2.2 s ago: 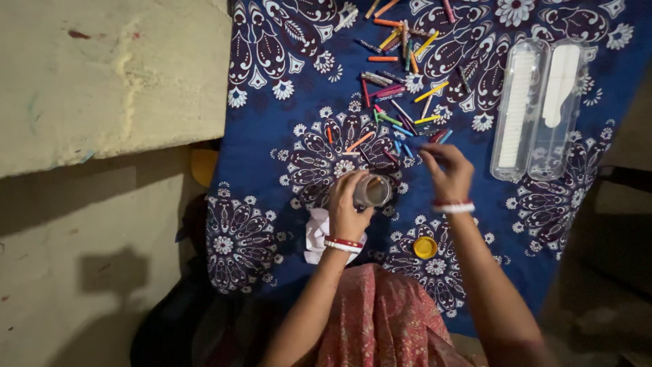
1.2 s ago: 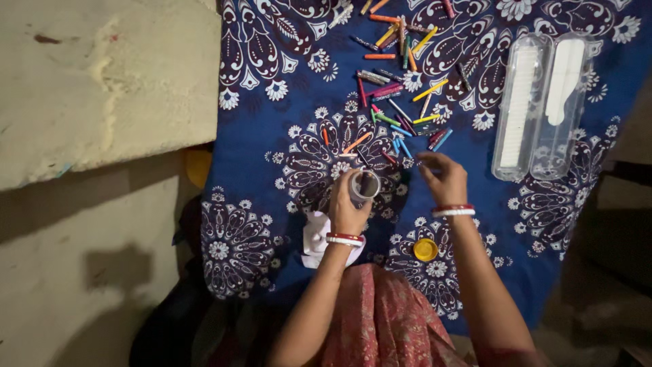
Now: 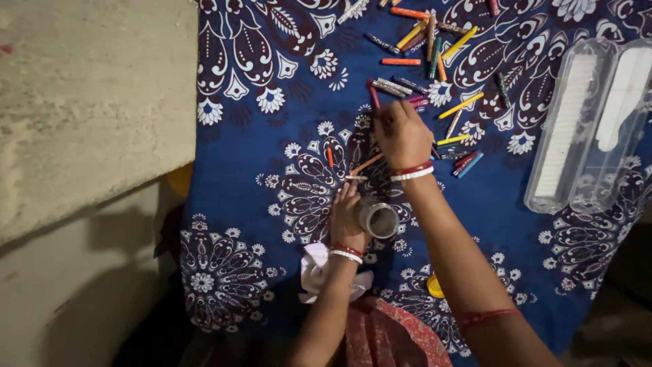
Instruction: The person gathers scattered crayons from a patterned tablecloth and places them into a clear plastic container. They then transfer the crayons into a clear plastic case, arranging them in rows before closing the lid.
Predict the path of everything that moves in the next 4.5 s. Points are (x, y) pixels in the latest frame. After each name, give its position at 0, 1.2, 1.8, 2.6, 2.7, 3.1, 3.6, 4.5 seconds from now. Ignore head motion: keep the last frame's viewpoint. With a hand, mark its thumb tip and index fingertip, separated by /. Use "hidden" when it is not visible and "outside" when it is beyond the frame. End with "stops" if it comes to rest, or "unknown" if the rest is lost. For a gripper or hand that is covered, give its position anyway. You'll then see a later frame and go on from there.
clear plastic jar: (376, 217) (379, 216) (388, 221) (388, 280) (377, 277) (358, 260) (344, 249) (344, 249)
bunch of orange, yellow, blue and grey crayons: hidden hidden hidden hidden (406, 263) (414, 260) (419, 277) (413, 278)
bunch of yellow, white and red crayons: hidden (458, 132) (465, 158) stops
red crayon: (374, 98) (463, 119) (475, 148) stops
left hand: (375, 209)/(368, 199) (378, 207)/(360, 193) (385, 236)/(366, 202) (389, 312)/(385, 276) (376, 306)/(366, 271) (351, 283)/(336, 242) (424, 300)/(409, 259) (355, 256)/(413, 249)
right hand: (375, 119)/(382, 112) (477, 135)/(485, 126) (417, 214)/(406, 198) (417, 251)/(400, 248) (424, 255)/(407, 250) (434, 270)/(429, 259) (442, 279)/(432, 268) (450, 299)/(432, 278)

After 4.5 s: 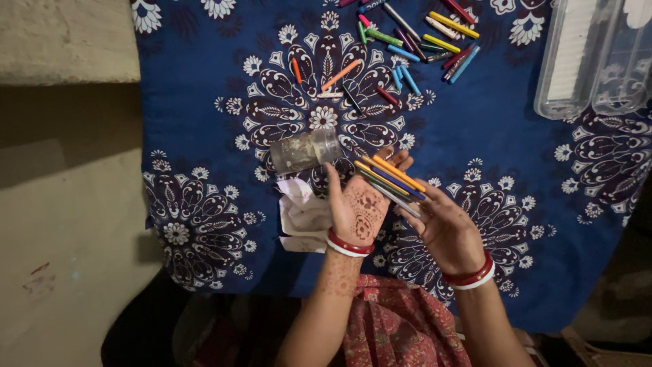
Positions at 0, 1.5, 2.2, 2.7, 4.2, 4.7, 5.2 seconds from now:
clear plastic jar: (305, 151) (305, 151) (305, 151) (327, 151) (340, 130) (338, 131) (335, 128)
bunch of orange, yellow, blue and grey crayons: (391, 182) (397, 178) (389, 175) (394, 168) hidden hidden hidden
bunch of yellow, white and red crayons: (447, 34) (447, 34) (447, 34) (447, 34) (440, 47) (445, 79) (367, 123)
red crayon: (459, 10) (459, 10) (459, 10) (459, 10) (434, 34) hidden hidden
left hand: (322, 162)/(389, 148) (327, 161)/(400, 142) (363, 167)/(400, 166) (329, 170)/(334, 128) (351, 139)/(319, 112) (354, 135)/(319, 108) (356, 132)/(318, 107)
right hand: (436, 199)/(415, 183) (470, 186)/(442, 166) (385, 194)/(390, 177) (388, 186)/(383, 174) (426, 64)/(449, 31) (435, 80)/(438, 75) (387, 117)/(384, 109)

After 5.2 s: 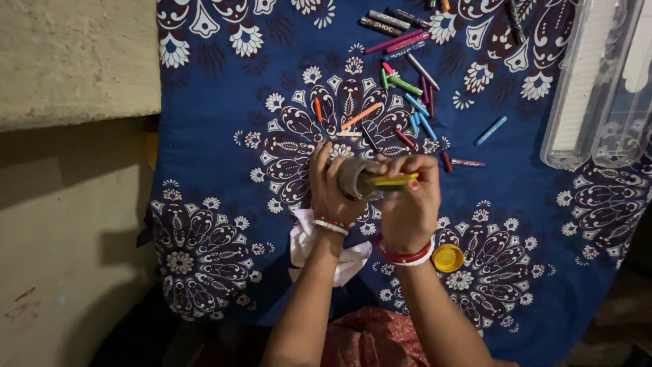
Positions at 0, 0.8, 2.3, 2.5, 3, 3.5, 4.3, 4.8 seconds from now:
bunch of blue, green and purple crayons: (416, 102) (418, 98) (407, 161) (402, 165) (385, 181) (375, 176) hidden hidden
bunch of orange, white and black crayons: (360, 120) (360, 120) (360, 120) (360, 120) (360, 120) (360, 120) (360, 120) (330, 129)
light blue crayon: (491, 131) (460, 109) (467, 105) (467, 105) (467, 105) (467, 105) (467, 92) hidden
right hand: (417, 179)/(412, 169) (426, 134)/(438, 103) (391, 163)/(404, 159) (438, 131)/(431, 146) (431, 156)/(416, 171) (454, 160)/(418, 186) (458, 91)/(462, 75) (323, 108)/(316, 90)

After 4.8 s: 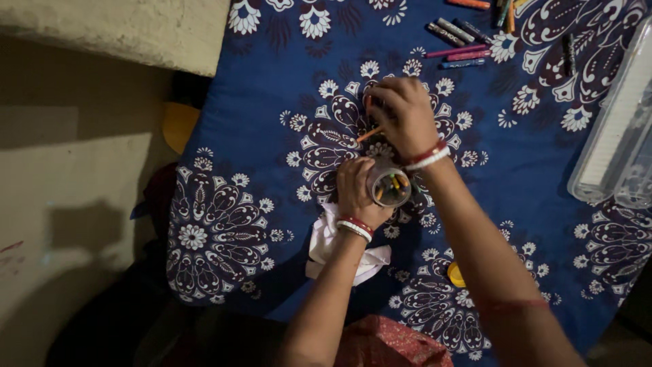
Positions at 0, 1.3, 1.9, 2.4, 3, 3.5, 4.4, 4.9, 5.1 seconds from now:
bunch of orange, white and black crayons: (372, 131) hidden hidden (479, 163) (405, 190) hidden hidden hidden hidden
bunch of magenta and pink crayons: (455, 50) (455, 50) (455, 50) (455, 50) (455, 50) (444, 49) (362, 123) (406, 181) (392, 182)
left hand: (396, 187)/(372, 162) (395, 182)/(363, 158) (410, 193)/(376, 165) (398, 194)/(379, 165) (398, 192)/(377, 161) (395, 190)/(373, 161) (391, 193)/(370, 161) (387, 184)/(371, 160) (392, 189)/(370, 162)
right hand: (372, 109)/(371, 91) (395, 181)/(391, 153) (412, 194)/(411, 177) (462, 161)/(458, 184) (491, 181)/(436, 206) (461, 51)/(461, 34) (367, 127)/(361, 117) (407, 190)/(406, 170) (407, 196)/(400, 183)

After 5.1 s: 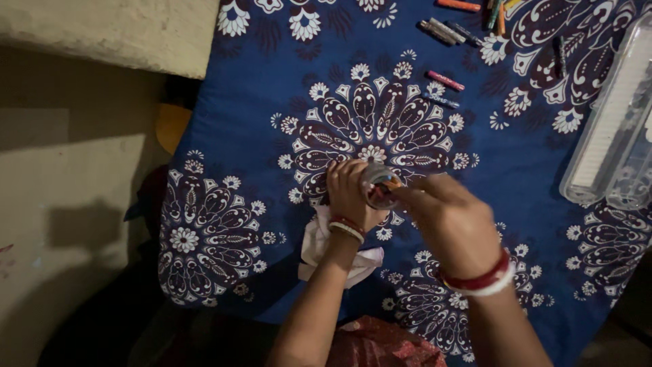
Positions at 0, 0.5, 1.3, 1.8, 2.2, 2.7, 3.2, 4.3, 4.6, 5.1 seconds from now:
clear plastic jar: (380, 188) (381, 180) (424, 204) outside outside hidden hidden hidden hidden hidden
yellow jar lid: (466, 276) (466, 276) (458, 264) outside hidden hidden hidden hidden hidden hidden
left hand: (389, 190)/(366, 164) (383, 185)/(368, 162) (430, 210)/(418, 176) outside/(530, 353) outside unknown
right hand: (404, 200)/(397, 188) (398, 217)/(389, 207) (446, 269)/(469, 244) outside unknown

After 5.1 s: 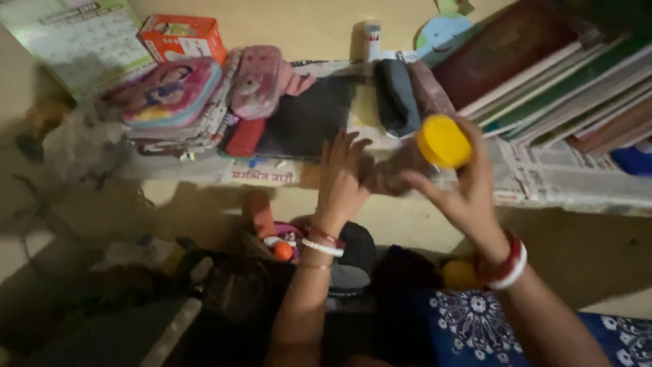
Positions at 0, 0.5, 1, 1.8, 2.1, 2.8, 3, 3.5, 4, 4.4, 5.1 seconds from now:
clear plastic jar: (413, 163) (342, 56) (326, 56) hidden hidden hidden hidden hidden hidden hidden hidden
yellow jar lid: (444, 142) (344, 28) (325, 30) hidden hidden hidden hidden hidden hidden hidden hidden
left hand: (377, 166)/(366, 140) (387, 131)/(362, 105) (375, 138)/(354, 110) (471, 355)/(477, 348) outside outside outside unknown
right hand: (407, 180)/(451, 119) (332, 61)/(357, 11) (336, 84)/(362, 28) outside outside outside outside unknown

